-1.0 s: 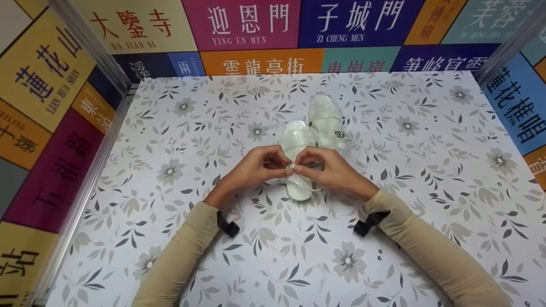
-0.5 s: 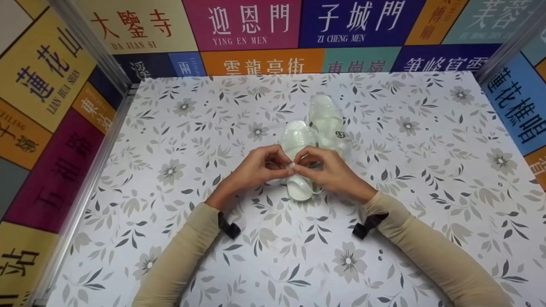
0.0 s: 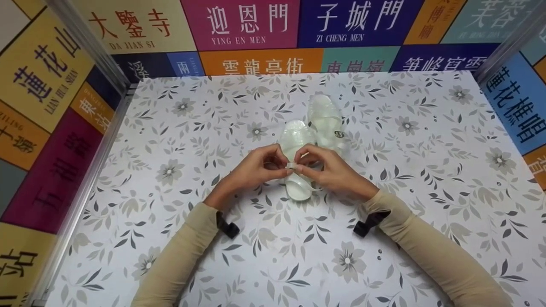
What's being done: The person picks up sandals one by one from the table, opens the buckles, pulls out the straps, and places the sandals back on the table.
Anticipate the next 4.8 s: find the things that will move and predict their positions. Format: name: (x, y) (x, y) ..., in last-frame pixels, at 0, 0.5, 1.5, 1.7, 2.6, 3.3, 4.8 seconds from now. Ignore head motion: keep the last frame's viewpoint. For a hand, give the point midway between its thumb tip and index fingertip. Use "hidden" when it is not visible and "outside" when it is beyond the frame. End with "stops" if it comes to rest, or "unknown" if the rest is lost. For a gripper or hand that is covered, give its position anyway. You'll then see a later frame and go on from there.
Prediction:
right hand: (300, 162) (301, 162) (300, 160) (299, 163) (309, 169) stops

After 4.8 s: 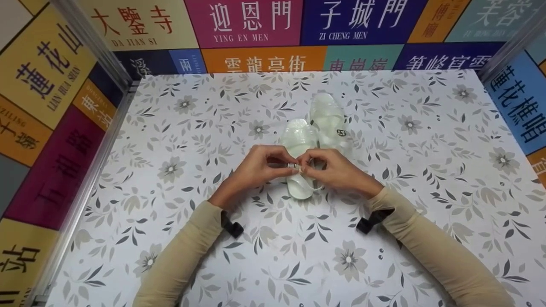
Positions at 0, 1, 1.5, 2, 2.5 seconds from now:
left hand: (302, 164) (301, 162) (300, 161) (295, 159) (288, 152)
right hand: (307, 167) (311, 162) (309, 155) (319, 143) (317, 156)

